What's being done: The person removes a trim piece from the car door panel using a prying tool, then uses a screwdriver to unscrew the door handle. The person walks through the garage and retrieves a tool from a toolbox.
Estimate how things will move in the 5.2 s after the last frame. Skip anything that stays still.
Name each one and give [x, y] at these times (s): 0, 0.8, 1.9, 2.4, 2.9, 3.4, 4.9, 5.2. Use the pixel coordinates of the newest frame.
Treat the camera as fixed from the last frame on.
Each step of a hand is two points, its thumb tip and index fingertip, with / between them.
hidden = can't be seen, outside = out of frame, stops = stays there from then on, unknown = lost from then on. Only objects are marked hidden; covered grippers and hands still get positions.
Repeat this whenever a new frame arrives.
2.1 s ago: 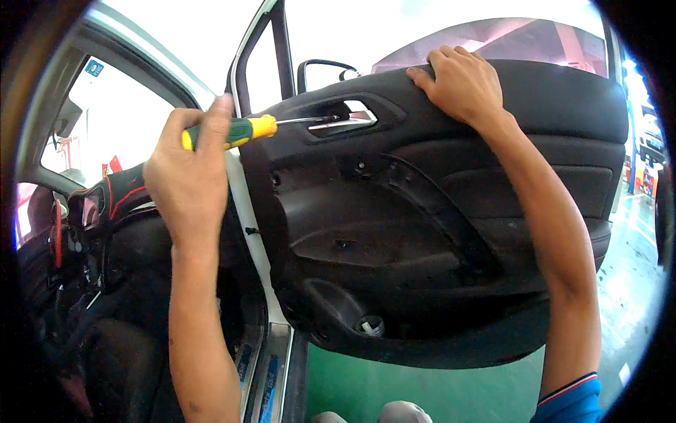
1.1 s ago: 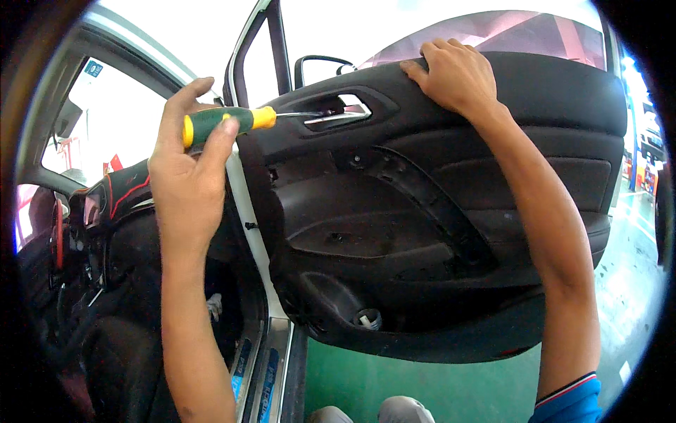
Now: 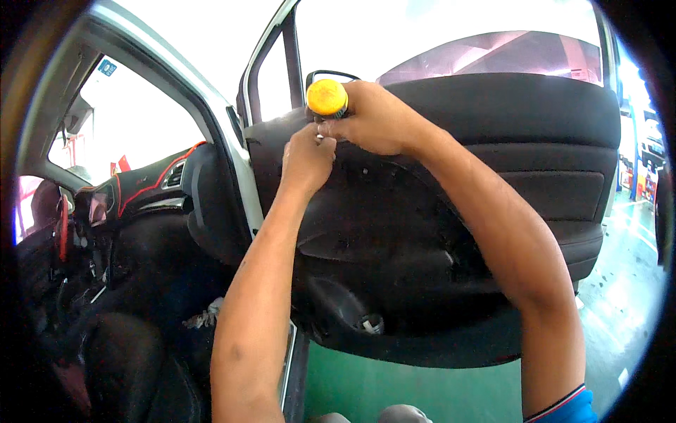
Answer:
yellow and green screwdriver: [326, 99] [477, 119] hidden hidden hidden [345, 349] [93, 366] [107, 373]
left hand: [330, 142]/[329, 142] [342, 128]/[330, 137] [329, 119]/[316, 122] [266, 192]/[256, 202] [226, 365]/[217, 368] [236, 341]/[232, 340] [84, 366]/[77, 357] unknown
right hand: [324, 127]/[320, 107] [411, 116]/[404, 85] [519, 121]/[514, 108] unknown

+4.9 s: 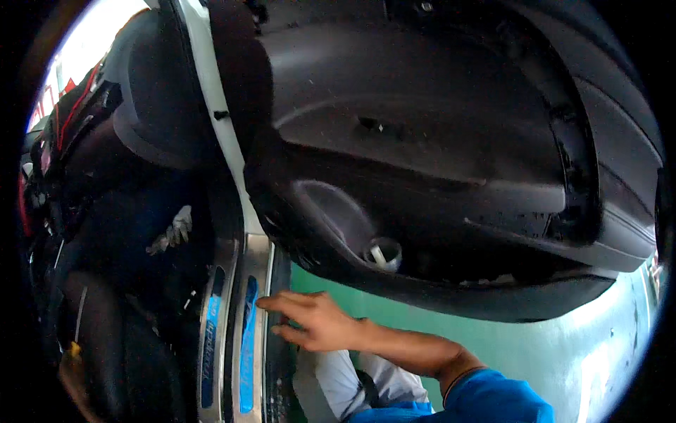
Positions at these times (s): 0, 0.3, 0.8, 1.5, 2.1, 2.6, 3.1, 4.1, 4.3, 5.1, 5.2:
yellow and green screwdriver: [76, 344] [89, 344] [111, 344] hidden hidden hidden hidden hidden hidden hidden hidden
right hand: [280, 330]/[260, 302] [325, 337]/[314, 318] [308, 342]/[303, 334] [375, 364]/[378, 358] unknown

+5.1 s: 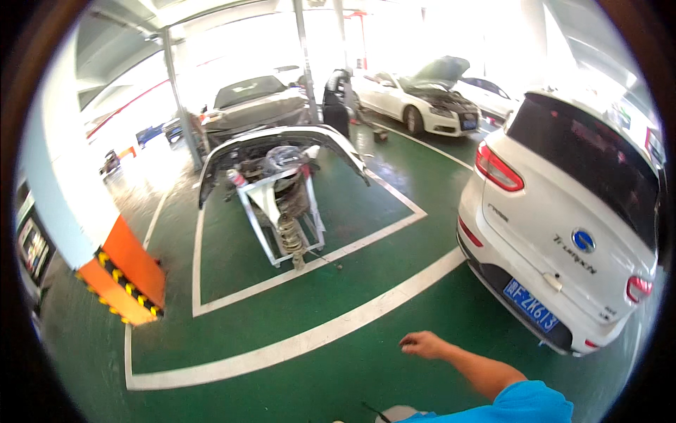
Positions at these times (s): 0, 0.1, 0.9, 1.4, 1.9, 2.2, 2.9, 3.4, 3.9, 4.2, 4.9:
left hand: outside outside [351, 264]/[348, 272] [388, 173]/[386, 177] [390, 155]/[390, 159] [392, 147]/[391, 149] [387, 125]/[386, 127] [385, 117]/[385, 117] [378, 105]/[378, 105] [378, 109]/[378, 110] [358, 99]/[358, 100]
right hand: [408, 352]/[407, 346] [419, 338]/[419, 334] [439, 248]/[440, 251] [448, 207]/[449, 210] [440, 159]/[442, 161] [433, 142]/[434, 144] [425, 132]/[426, 132] [412, 114]/[413, 116] [406, 114]/[407, 115] [397, 104]/[397, 105] [379, 102]/[380, 103]

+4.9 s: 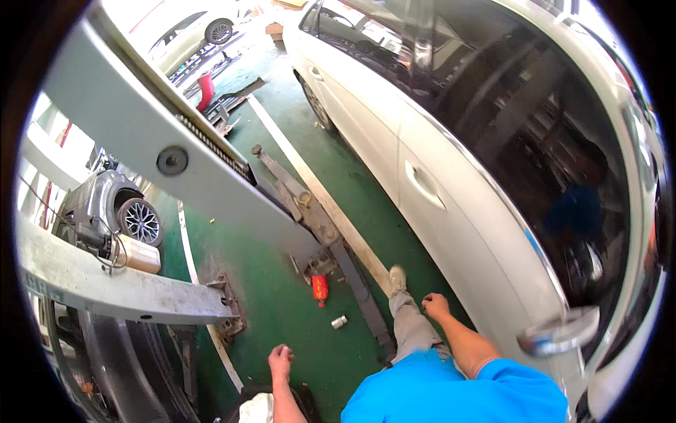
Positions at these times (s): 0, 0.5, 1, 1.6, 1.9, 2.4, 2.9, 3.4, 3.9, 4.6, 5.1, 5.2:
left hand: [288, 350]/[289, 350] [316, 307]/[318, 311] [261, 166]/[263, 170] [245, 128]/[246, 131] [247, 110]/[248, 113] [235, 71]/[235, 72] [248, 67]/[249, 68] [231, 49]/[232, 50] [237, 52]/[237, 53] [230, 43]/[230, 44] [238, 39]/[238, 39] [239, 39]/[238, 40]
right hand: [425, 302]/[426, 298] [374, 205]/[376, 207] [319, 119]/[321, 123] [269, 80]/[271, 82] [266, 70]/[268, 72] [282, 55]/[283, 57] [283, 43]/[284, 44] [272, 44]/[273, 44] [261, 35]/[262, 35] [258, 34]/[258, 34] [258, 22]/[259, 23] [261, 22]/[261, 23]

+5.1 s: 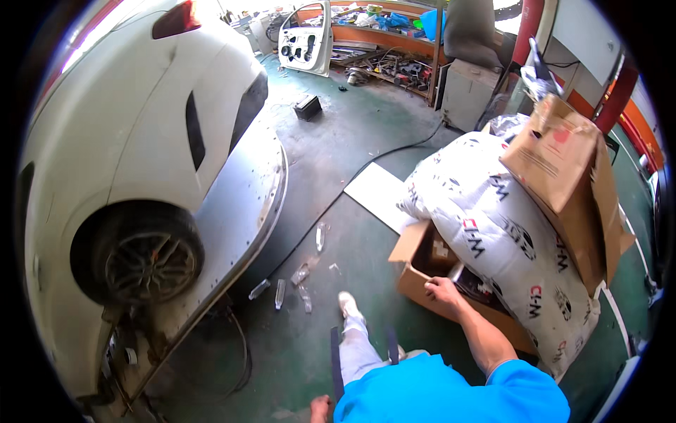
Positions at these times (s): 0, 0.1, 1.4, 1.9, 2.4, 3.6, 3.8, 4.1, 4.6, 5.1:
left hand: [331, 394]/[329, 397] [325, 383]/[325, 387] [299, 132]/[299, 135] [265, 82]/[265, 84] [261, 86]/[262, 88] [226, 78]/[227, 79] [231, 77]/[230, 79] [212, 64]/[212, 65] stops
right hand: [426, 286]/[425, 289] [422, 261]/[422, 265] [358, 84]/[359, 86] [338, 71]/[340, 73] [318, 57]/[318, 58] [251, 45]/[252, 46] [242, 48]/[243, 49] [251, 48]/[251, 49] [240, 46]/[240, 47] [231, 42]/[231, 43]

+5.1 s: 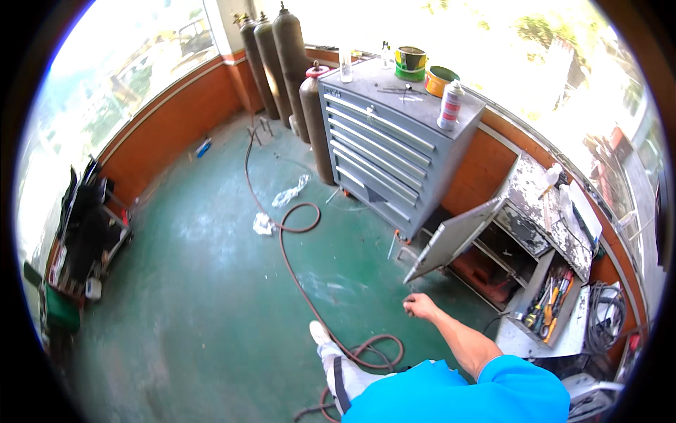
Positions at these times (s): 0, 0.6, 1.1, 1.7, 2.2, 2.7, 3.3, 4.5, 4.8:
grey tool cabinet drawer: [372, 182] [372, 182] [373, 185] [356, 199] [348, 195] stops
hex key set in blue holder: hidden hidden hidden [335, 185] [328, 189] [325, 187] [322, 182] [320, 174] [320, 174]
left hand: [338, 409]/[340, 410] [192, 280]/[194, 282] [191, 285]/[193, 295] [206, 218]/[207, 223] [214, 222]/[214, 228] [218, 222]/[218, 228] [225, 221]/[225, 228] [230, 218]/[230, 225] [267, 196]/[267, 204]
right hand: [404, 305]/[403, 304] [372, 185]/[370, 186] [378, 181]/[378, 185] [338, 212]/[336, 216] [337, 187]/[340, 189] [339, 181]/[340, 180] [317, 192]/[316, 190] [339, 189]/[341, 188] [335, 174]/[336, 176]

